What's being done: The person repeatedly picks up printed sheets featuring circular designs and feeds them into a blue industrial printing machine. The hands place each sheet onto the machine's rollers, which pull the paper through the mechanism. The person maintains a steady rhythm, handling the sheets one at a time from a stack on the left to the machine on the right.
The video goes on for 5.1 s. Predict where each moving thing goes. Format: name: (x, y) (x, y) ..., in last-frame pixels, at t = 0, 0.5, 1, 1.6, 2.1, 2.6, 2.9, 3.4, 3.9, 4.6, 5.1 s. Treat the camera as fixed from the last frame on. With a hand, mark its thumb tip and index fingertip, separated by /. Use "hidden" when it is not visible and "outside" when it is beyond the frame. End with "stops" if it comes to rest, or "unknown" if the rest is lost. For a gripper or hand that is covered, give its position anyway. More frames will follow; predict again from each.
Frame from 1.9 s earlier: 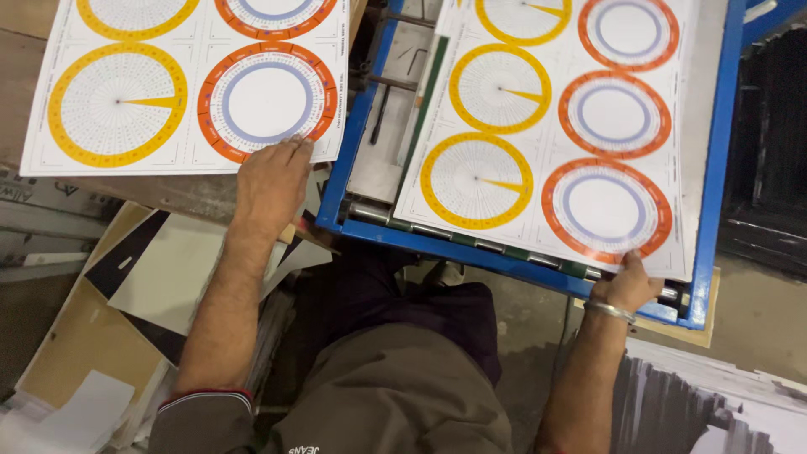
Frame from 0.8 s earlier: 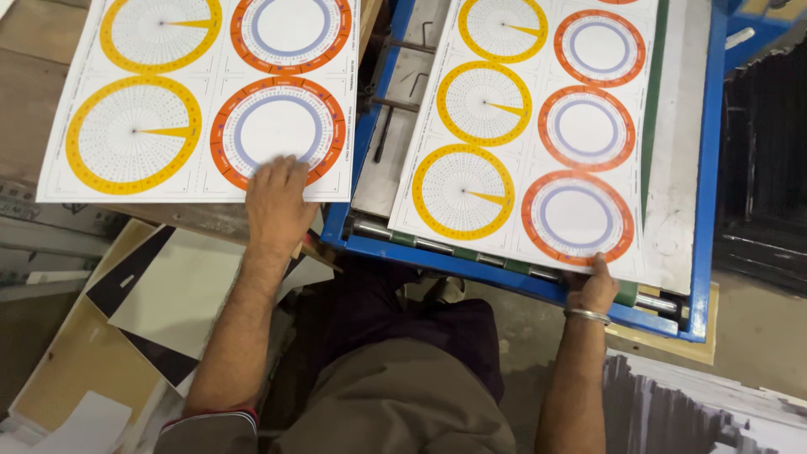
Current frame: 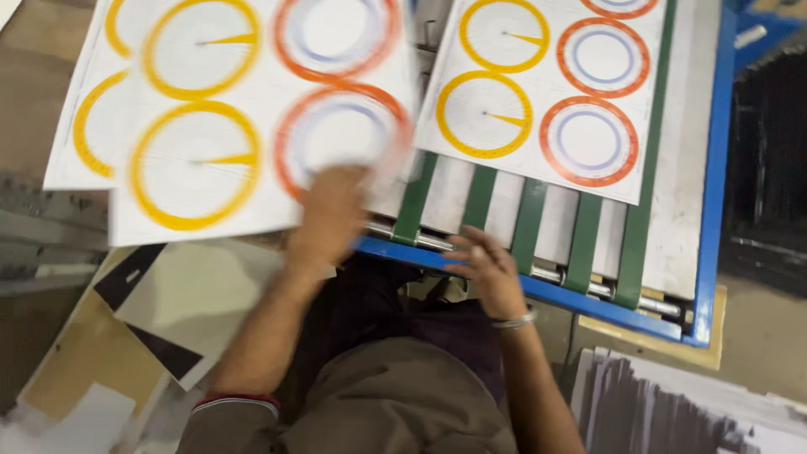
sheet with yellow and orange dials: (267, 76) (446, 105) (545, 120) (517, 149) (518, 105) (500, 54) (500, 54) (500, 54) (500, 54) hidden hidden
sheet with yellow and orange dials: (88, 101) (88, 101) (88, 101) (198, 69) (189, 86) (177, 102) (178, 109) (400, 108) (537, 120) (519, 137) (534, 98)
sheet with yellow and orange dials: hidden hidden hidden hidden hidden hidden (30, 149) (30, 149) (188, 89) (196, 79) (198, 73)
left hand: (360, 197)/(365, 173) (344, 217)/(333, 182) (308, 179)/(310, 172) (303, 177)/(310, 155) (309, 196)/(311, 171) (300, 199)/(303, 164) (296, 180)/(302, 148) (344, 216)/(334, 183) (302, 164)/(298, 164) (304, 187)/(298, 165) (314, 196)/(300, 158)
right hand: (474, 244)/(466, 228) (577, 238)/(590, 219) (627, 265)/(644, 271) (605, 303)/(620, 294) (601, 255)/(591, 256) (568, 281)/(563, 273) (500, 244)/(494, 229) (554, 230)/(560, 213) (630, 267)/(646, 257) (615, 292)/(628, 283) (593, 255)/(590, 247)

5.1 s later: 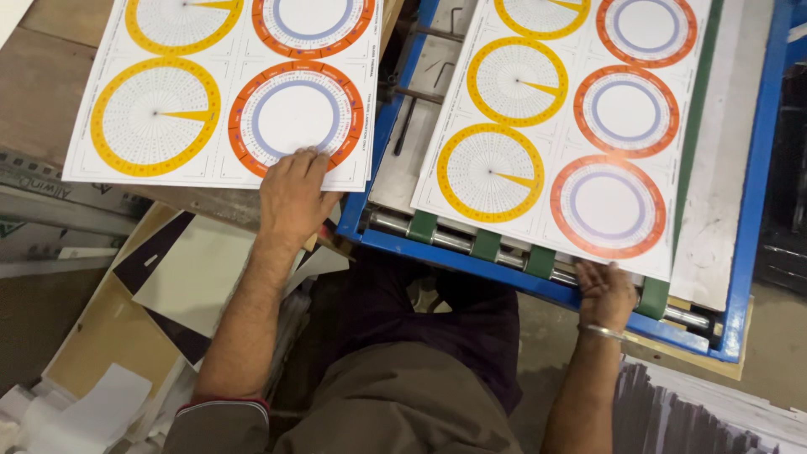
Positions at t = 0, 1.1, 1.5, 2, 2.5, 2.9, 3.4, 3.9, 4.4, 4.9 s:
sheet with yellow and orange dials: (570, 101) (621, 19) (621, 19) hidden hidden hidden hidden hidden hidden hidden
sheet with yellow and orange dials: (230, 63) (463, 111) (570, 118) (537, 153) (553, 128) (556, 18) stops
sheet with yellow and orange dials: hidden (212, 71) (223, 66) (222, 67) (226, 64) (209, 95) (326, 111) (518, 105) (558, 149) (540, 177)
sheet with yellow and orange dials: hidden hidden hidden hidden hidden hidden (110, 133) (110, 133) (216, 98) (221, 94)
left hand: (337, 191)/(325, 152) (358, 199)/(347, 164) (325, 166)/(323, 155) (329, 177)/(322, 154) (328, 180)/(319, 146) (306, 177)/(305, 152) (440, 258)/(444, 227) (326, 190)/(314, 155) (314, 170)/(313, 154) (317, 169)/(316, 149)
right hand: (616, 265)/(612, 256) (612, 249)/(633, 228) (664, 266)/(684, 259) (623, 333)/(632, 322) (637, 278)/(647, 275) (581, 271)/(570, 261) (466, 244)/(455, 223) (630, 260)/(649, 247) (634, 315)/(651, 320) (622, 349)/(636, 337)

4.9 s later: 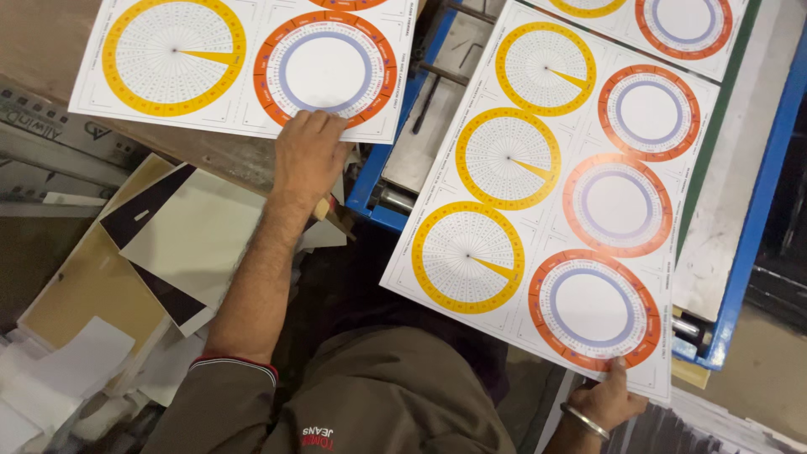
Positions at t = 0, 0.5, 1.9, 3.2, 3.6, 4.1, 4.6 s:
sheet with yellow and orange dials: (561, 180) (580, 148) outside hidden hidden hidden hidden
sheet with yellow and orange dials: (252, 50) (264, 28) (478, 137) (598, 172) (595, 130) (642, 161) (642, 161)
orange cookie box printed sheet: hidden hidden outside (319, 52) (318, 67) (517, 183) (629, 245)
left hand: (342, 143)/(344, 122) (360, 151)/(362, 142) outside (261, 169)/(275, 140) (262, 193)/(274, 161) (417, 301)/(428, 267) (375, 194)/(370, 176)
right hand: (617, 358)/(632, 349) (602, 272)/(606, 266) (575, 195)/(594, 189) (639, 320)/(660, 315) (638, 275)/(633, 274) (527, 277)/(526, 260) (577, 338)/(591, 327)

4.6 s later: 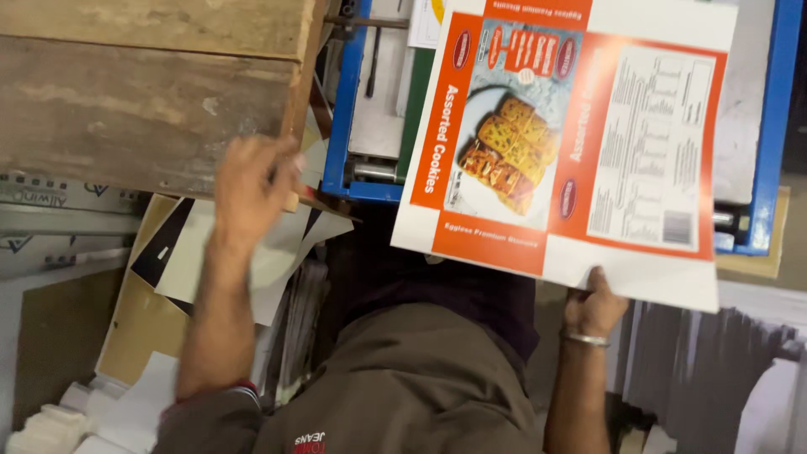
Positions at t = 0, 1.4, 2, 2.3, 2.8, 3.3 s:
orange cookie box printed sheet: (574, 139) (586, 50) (554, 1) stops
left hand: (301, 165)/(293, 148) (297, 130)/(279, 143) (298, 134)/(280, 146) (292, 136)/(274, 149) (286, 126)/(272, 139) (283, 136)/(275, 147)
right hand: (598, 269)/(614, 253) (618, 182)/(599, 181) (606, 201)/(652, 197) (598, 202)/(642, 198) (598, 200)/(638, 196) (614, 203)/(658, 198)

